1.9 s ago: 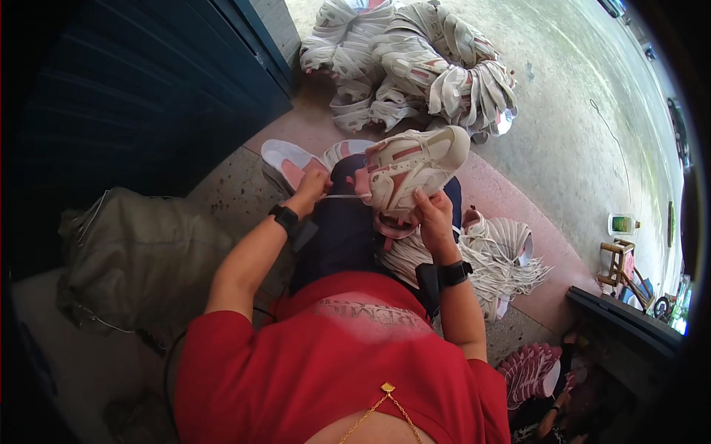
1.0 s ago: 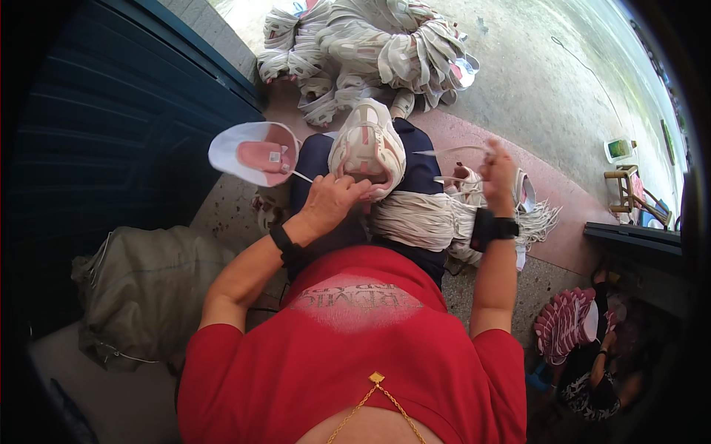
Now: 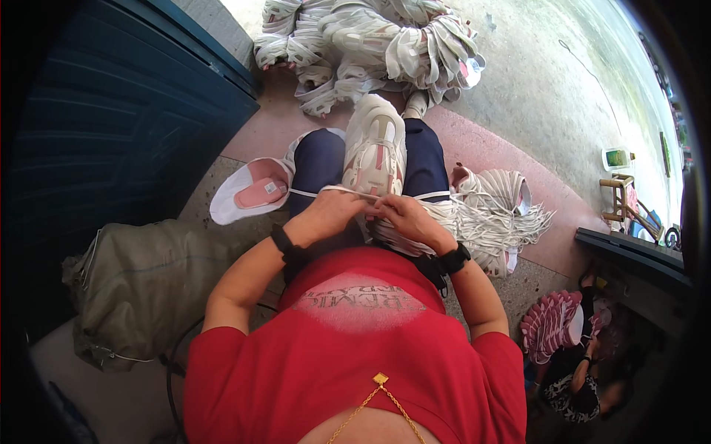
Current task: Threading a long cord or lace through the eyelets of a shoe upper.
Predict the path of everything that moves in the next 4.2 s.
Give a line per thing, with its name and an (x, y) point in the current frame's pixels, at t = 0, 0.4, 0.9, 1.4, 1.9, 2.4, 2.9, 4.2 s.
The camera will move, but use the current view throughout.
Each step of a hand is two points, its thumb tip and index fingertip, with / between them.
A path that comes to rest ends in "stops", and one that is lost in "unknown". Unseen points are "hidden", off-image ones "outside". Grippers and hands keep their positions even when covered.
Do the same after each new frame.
white cord linking the shoe uppers: (304, 193) (315, 188) (312, 194) (338, 193) stops
long flat cream shoelace: hidden hidden (402, 187) (451, 187) (424, 142) (392, 147) (381, 146) (406, 157)
left hand: (360, 210)/(366, 202) (386, 197)/(390, 190) (389, 216)/(393, 211) (373, 183)/(366, 173) (408, 232)/(410, 227) (347, 136)/(350, 128) (374, 144)/(383, 132) (57, 197)/(58, 192)
right hand: (381, 209)/(378, 209) (377, 224)/(374, 222) (414, 155)/(399, 160) (468, 146)/(456, 144) (425, 144)/(422, 144) (394, 149)/(397, 152) (386, 154)/(384, 153) (641, 249)/(639, 248)

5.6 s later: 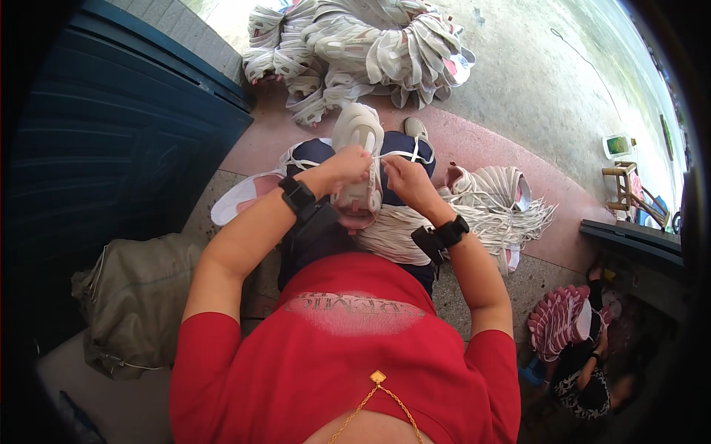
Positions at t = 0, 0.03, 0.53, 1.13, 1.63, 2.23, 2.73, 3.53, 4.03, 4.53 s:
cream and pink sneaker upper: (359, 166) (358, 167) (360, 165) (361, 165) (358, 156) (354, 162) (356, 162) (353, 165) (362, 151) (359, 165)
long flat cream shoelace: (380, 158) (380, 158) (372, 161) (379, 152) (367, 156) (354, 137) (357, 152) (364, 154) (384, 152) (373, 149)
left hand: (373, 163)/(371, 170) (375, 162)/(373, 169) (368, 157)/(368, 158) (371, 168)/(363, 164) (328, 164)/(333, 165) (341, 152)/(339, 151) (347, 158)/(343, 155) (341, 165)/(346, 153) (381, 181)/(382, 177) (361, 157)/(358, 161)
right hand: (386, 168)/(384, 169) (385, 170)/(382, 172) (375, 165)/(378, 165) (380, 170)/(379, 166) (335, 213)/(336, 207) (362, 147)/(372, 151) (367, 149)/(369, 162) (347, 164)/(357, 169) (395, 152)/(388, 165) (363, 153)/(354, 146)

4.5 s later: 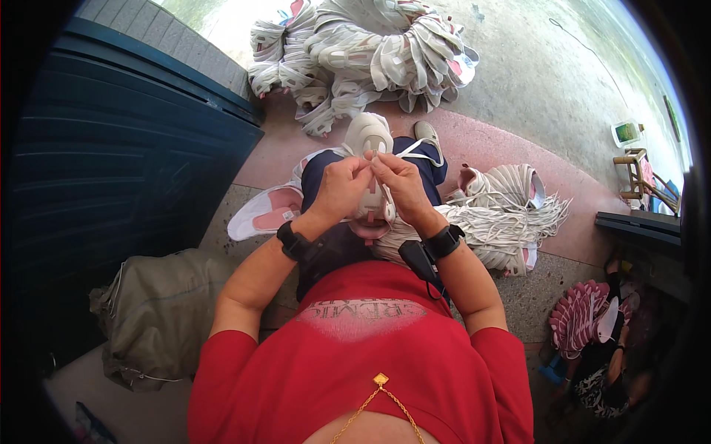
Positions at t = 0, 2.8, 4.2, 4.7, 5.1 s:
long flat cream shoelace: (383, 159) (365, 173) (370, 170) (373, 170) (386, 164)
left hand: (372, 168)/(370, 172) (220, 129)/(229, 138) (351, 171)/(349, 170) (357, 182)/(353, 175) (374, 171)/(370, 166)
right hand: (373, 164)/(364, 157) (408, 188)/(408, 188) (389, 184)/(393, 182) (389, 184)/(395, 181) (390, 187)/(387, 183)

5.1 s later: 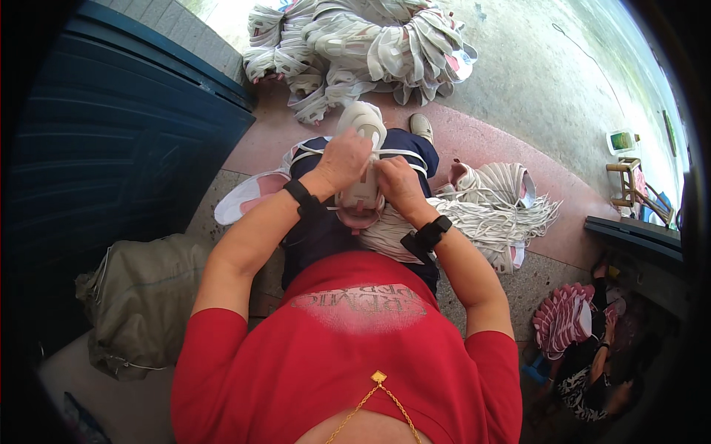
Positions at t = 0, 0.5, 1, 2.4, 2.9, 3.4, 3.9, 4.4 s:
long flat cream shoelace: (378, 153) (386, 160) (365, 160) (435, 178) (359, 167) (362, 161) stops
left hand: (365, 159)/(361, 154) (380, 152)/(375, 146) (340, 151)/(347, 141) (404, 177)/(412, 174) (120, 128)/(128, 125) (338, 164)/(341, 160) (333, 162)/(332, 161) (336, 163)/(335, 163)
right hand: (380, 176)/(378, 172) (450, 134)/(446, 129) (484, 136)/(477, 133) unknown

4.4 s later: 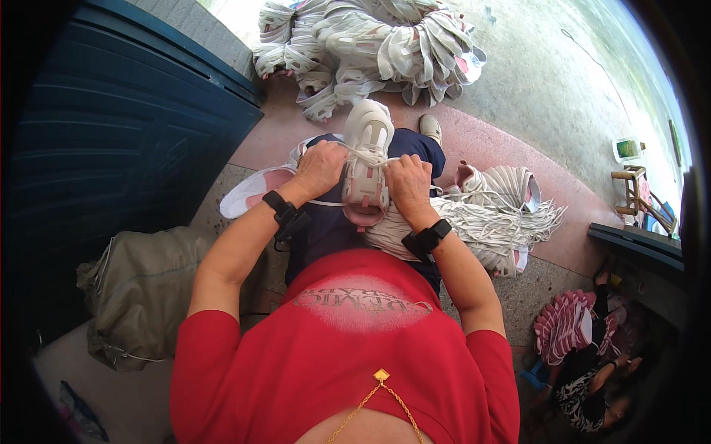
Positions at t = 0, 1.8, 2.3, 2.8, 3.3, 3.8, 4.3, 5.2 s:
left hand: (343, 159)/(341, 159) (372, 138)/(375, 118) (348, 149)/(350, 128) (345, 137)/(345, 125) (204, 59)/(195, 76) (311, 135)/(313, 148) (340, 169)/(343, 169) (348, 176)/(346, 167)

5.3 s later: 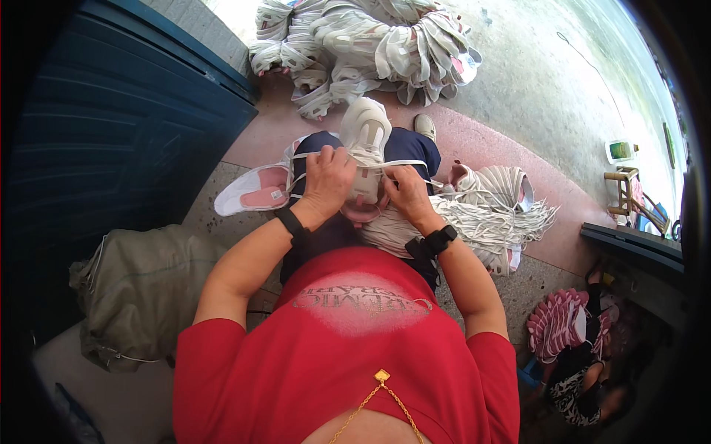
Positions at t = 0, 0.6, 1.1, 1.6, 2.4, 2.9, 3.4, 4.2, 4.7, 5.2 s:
long flat cream shoelace: (368, 161) (375, 161) (374, 163) (369, 154) (375, 165) (366, 159) (362, 153) (363, 161) (351, 163) (354, 160)
left hand: (346, 173)/(348, 166) (363, 162)/(363, 156) (354, 173)/(355, 170) (359, 169)/(362, 162) (362, 176)/(367, 163) (353, 194)/(363, 186) (356, 187)/(365, 177) (241, 135)/(239, 132) (157, 106)/(163, 103) (337, 145)/(337, 134)
right hand: (387, 181)/(387, 175) (400, 169)/(396, 164) (393, 164)/(401, 159) (379, 176)/(381, 164) (390, 184)/(390, 178) (376, 177)/(375, 171) (375, 169)/(373, 164) (404, 153)/(404, 152) (381, 183)/(386, 180) (374, 192)/(372, 183)

